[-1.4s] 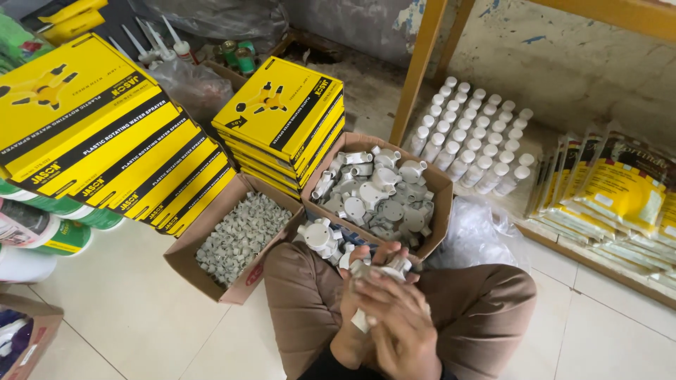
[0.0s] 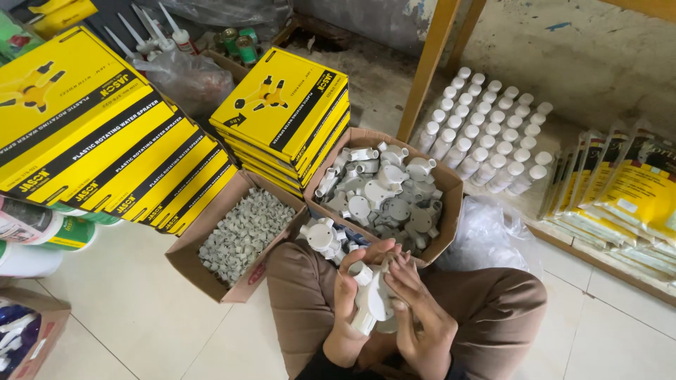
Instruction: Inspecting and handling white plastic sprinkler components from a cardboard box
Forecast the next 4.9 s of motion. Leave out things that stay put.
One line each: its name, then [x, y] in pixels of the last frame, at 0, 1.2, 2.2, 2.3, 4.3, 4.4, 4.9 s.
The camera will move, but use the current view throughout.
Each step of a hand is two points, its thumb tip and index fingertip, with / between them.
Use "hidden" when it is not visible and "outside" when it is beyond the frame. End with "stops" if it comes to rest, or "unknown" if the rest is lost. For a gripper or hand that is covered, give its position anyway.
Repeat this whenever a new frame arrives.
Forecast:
white plastic three-way round fitting: [376, 296] [398, 279] [399, 267] [391, 259] [382, 267] [387, 276] [364, 260]
grey-beige wiping cloth: [399, 277] [405, 304] [409, 272] [390, 279] [385, 295] [392, 314] [379, 343]
left hand: [348, 278]/[364, 256] [372, 245]/[419, 238] [387, 283]/[388, 235] [370, 274]/[375, 228] [351, 276]/[372, 234] [363, 284]/[382, 241] [377, 270]/[364, 247]
right hand: [392, 301]/[387, 276] [407, 317]/[401, 305] [411, 297]/[399, 275] [399, 306]/[379, 287] [396, 313]/[376, 300] [413, 300]/[397, 286] [396, 306]/[378, 297]

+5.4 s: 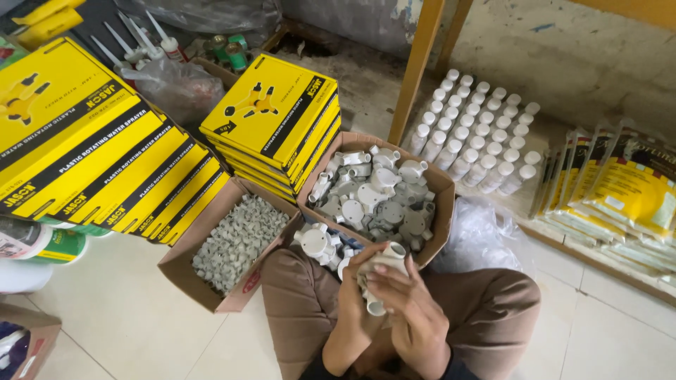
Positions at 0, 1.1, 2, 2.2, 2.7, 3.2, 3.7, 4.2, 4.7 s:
white plastic three-way round fitting: [384, 277] [394, 283] [406, 307] [409, 310] [389, 288] [376, 277] [369, 269] [374, 281] [364, 259]
grey-beige wiping cloth: [372, 279] [388, 287] [434, 331] [431, 306] [432, 286] [391, 315] [388, 296] [392, 319] [394, 285]
left hand: [401, 286]/[385, 250] [405, 290]/[385, 268] [420, 319]/[412, 299] [416, 309]/[418, 299] [374, 279]/[388, 268] [362, 267]/[385, 263] [348, 264]/[378, 257] [365, 279]/[373, 252] [345, 268]/[359, 238]
right hand: [391, 300]/[370, 290] [420, 310]/[399, 311] [430, 282]/[420, 280] [441, 265]/[432, 281] [462, 278]/[450, 266] [397, 305]/[387, 288] [383, 320]/[372, 308] [407, 291]/[397, 277] [386, 318]/[372, 305]

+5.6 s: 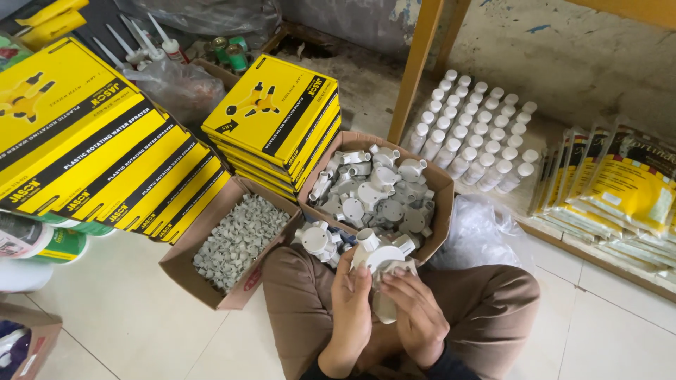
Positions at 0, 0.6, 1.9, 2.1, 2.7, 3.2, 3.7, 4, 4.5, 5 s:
white plastic three-way round fitting: [381, 262] [388, 284] [372, 264] [373, 262] [361, 271] [351, 274] [372, 261] [375, 258] [391, 291] [394, 281]
grey-beige wiping cloth: [387, 298] [405, 292] [408, 296] [397, 304] [401, 299] [368, 288] [389, 310] [390, 318] [413, 336] [420, 338]
left hand: [364, 269]/[368, 250] [394, 293]/[378, 273] [353, 256]/[375, 243] [354, 254]/[376, 240] [352, 260]/[366, 244] [347, 253]/[365, 251] [350, 255]/[364, 239] [361, 259]/[362, 248] [381, 287]/[372, 276] [385, 280]/[374, 268]
right hand: [394, 294]/[384, 284] [417, 279]/[407, 271] [419, 270]/[410, 271] [406, 276]/[400, 259] [419, 293]/[410, 285] [379, 310]/[359, 306] [401, 290]/[398, 269] [398, 294]/[391, 277] [413, 296]/[410, 301] [418, 292]/[420, 300]

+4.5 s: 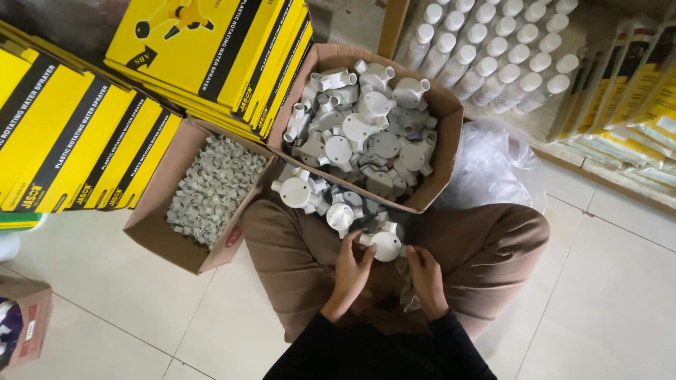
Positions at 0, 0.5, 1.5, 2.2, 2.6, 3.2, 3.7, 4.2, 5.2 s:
white plastic three-way round fitting: [386, 245] [389, 234] [403, 237] [403, 237] [403, 237] hidden hidden hidden hidden
grey-beige wiping cloth: [409, 287] [416, 284] [407, 195] [414, 195] [458, 216] [396, 294] [379, 283] [375, 244] [393, 271]
white plastic three-way round fitting: [413, 158] [413, 158] [406, 162] [405, 163] [417, 211] [391, 275] [373, 279] [381, 277] [385, 297]
left hand: [374, 245]/[364, 230] [379, 233]/[366, 219] [402, 151]/[416, 156] [391, 153]/[409, 151] [395, 205]/[411, 177] [367, 284]/[377, 235] [355, 293]/[366, 247] [370, 294]/[380, 254] [359, 300]/[382, 262]
right hand: [410, 248]/[406, 250] [415, 239]/[417, 243] [414, 164]/[434, 145] [436, 173]/[423, 166] [463, 230]/[468, 202] [407, 302]/[394, 285] [383, 321]/[368, 288] [376, 259]/[373, 244] [402, 302]/[387, 273]

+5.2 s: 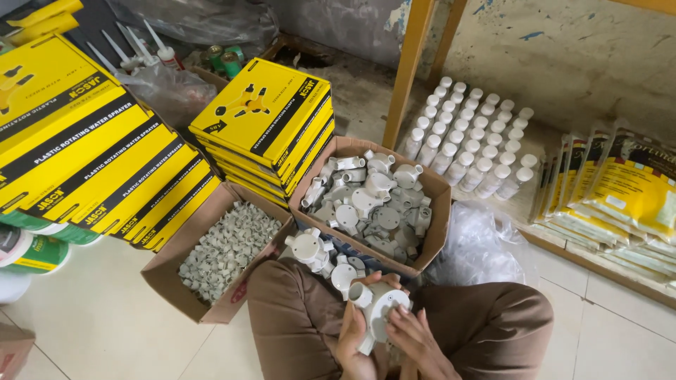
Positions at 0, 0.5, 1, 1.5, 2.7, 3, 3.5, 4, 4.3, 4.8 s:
grey-beige wiping cloth: [393, 322] [367, 328] [370, 328] [399, 347] [397, 302] [375, 313] [387, 300] [382, 304] [386, 323] [395, 324]
white plastic three-way round fitting: [383, 310] [375, 301] [381, 305] [384, 290] [384, 313] [376, 295] [372, 303] [375, 312] stops
left hand: [360, 307]/[382, 279] [358, 303]/[377, 274] [358, 305]/[383, 284] [378, 320]/[378, 270] [368, 314]/[384, 282] [350, 297]/[358, 271] [349, 311]/[363, 277] [352, 308]/[371, 280] [343, 306]/[364, 276] [347, 310]/[367, 281]
right hand: [402, 356]/[386, 325] [388, 317]/[372, 299] [379, 354]/[366, 326] [422, 315]/[410, 308] [400, 303]/[399, 282] [375, 338]/[368, 309] [395, 300]/[394, 271] [394, 314]/[376, 304] [395, 324]/[379, 317] [407, 312]/[394, 303]

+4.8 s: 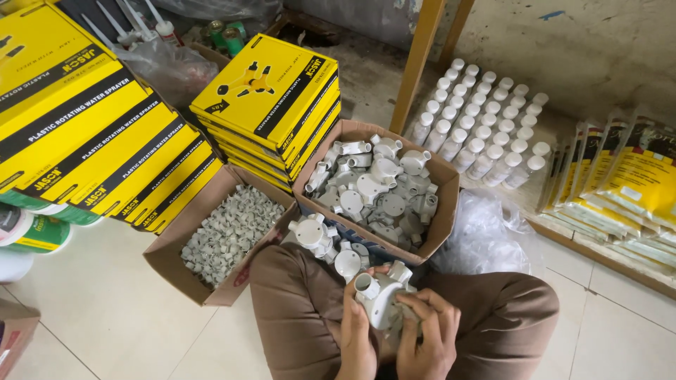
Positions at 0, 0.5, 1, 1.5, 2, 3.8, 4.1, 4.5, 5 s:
grey-beige wiping cloth: [402, 316] [399, 335] [387, 325] [400, 320] [395, 309] [373, 282] [353, 290] [363, 263] [384, 285]
white plastic three-way round fitting: [382, 301] [382, 302] [389, 293] [380, 301] [368, 306] [361, 281] [364, 266] [355, 278] [366, 288]
left hand: [353, 301]/[374, 271] [356, 301]/[380, 279] [365, 297]/[386, 277] [352, 313]/[370, 280] [379, 315]/[368, 293] [373, 290]/[362, 263] [360, 280]/[355, 253] [370, 284]/[359, 257] [373, 296]/[364, 268]
right hand: [414, 304]/[401, 295] [407, 296]/[405, 295] [377, 318]/[382, 318] [399, 313]/[398, 311] [394, 305]/[391, 298] [378, 271]/[370, 263] [357, 286]/[348, 283] [370, 273]/[359, 267] [390, 284]/[391, 283]

